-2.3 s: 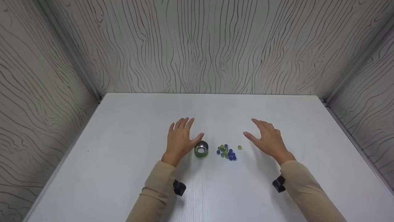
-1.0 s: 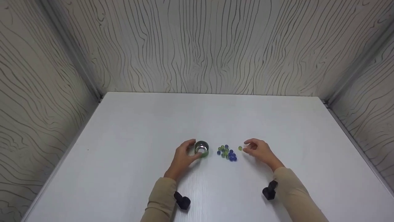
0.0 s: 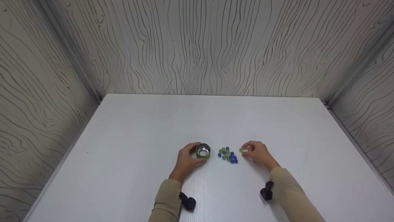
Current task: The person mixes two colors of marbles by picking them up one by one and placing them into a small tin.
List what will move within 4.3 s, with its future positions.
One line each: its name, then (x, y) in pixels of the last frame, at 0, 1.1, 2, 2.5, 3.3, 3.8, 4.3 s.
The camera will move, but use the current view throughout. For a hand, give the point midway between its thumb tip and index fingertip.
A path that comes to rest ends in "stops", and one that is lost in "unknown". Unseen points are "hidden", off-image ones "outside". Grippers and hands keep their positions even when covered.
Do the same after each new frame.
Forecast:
yellow-green glass marble: (241, 150) (241, 150) (243, 148) (233, 144) (213, 146) stops
right hand: (247, 156) (247, 156) (248, 153) (238, 150) (218, 152) (216, 152) (214, 154)

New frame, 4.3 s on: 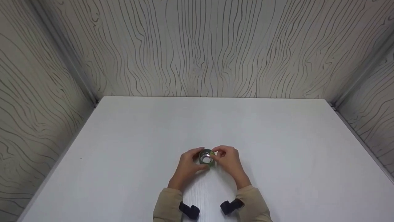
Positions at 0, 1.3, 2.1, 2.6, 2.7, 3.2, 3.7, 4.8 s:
right hand: (216, 159) (228, 158) (226, 165) stops

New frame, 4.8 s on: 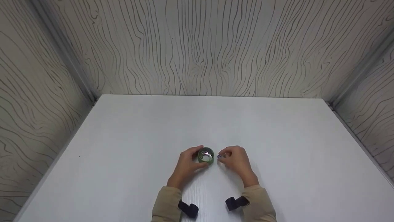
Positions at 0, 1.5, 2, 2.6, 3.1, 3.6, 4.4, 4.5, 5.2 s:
blue glass marble: (219, 157) (213, 153) (211, 155) (211, 156) (206, 160) stops

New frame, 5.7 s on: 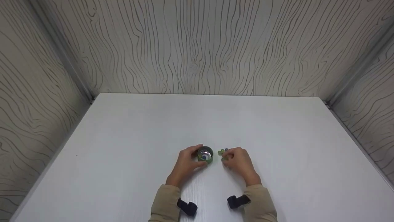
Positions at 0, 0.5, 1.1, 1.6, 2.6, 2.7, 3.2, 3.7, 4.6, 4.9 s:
green glass marble: (223, 160) (223, 160) (223, 160) (223, 159) (222, 158) (222, 157) (221, 156) (220, 154) (216, 152) (215, 152)
right hand: (228, 165) (228, 165) (228, 165) (228, 164) (227, 163) (226, 163) (225, 161) (224, 160) (220, 158) (219, 157)

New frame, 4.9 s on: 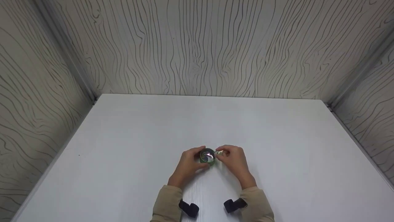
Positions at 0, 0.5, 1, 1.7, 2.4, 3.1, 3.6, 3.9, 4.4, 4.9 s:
right hand: (221, 158) (220, 158) (219, 159) (217, 159) (223, 157) (229, 158) (235, 164) (235, 168) stops

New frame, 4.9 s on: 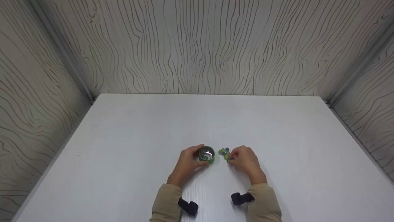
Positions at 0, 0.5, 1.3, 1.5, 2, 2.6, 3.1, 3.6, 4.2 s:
green glass marble: hidden hidden (228, 162) (228, 162) (228, 162) (227, 160) (225, 158) (222, 153) (220, 151)
right hand: (234, 166) (234, 166) (232, 168) (232, 169) (231, 169) (231, 167) (230, 165) (227, 159) (224, 156)

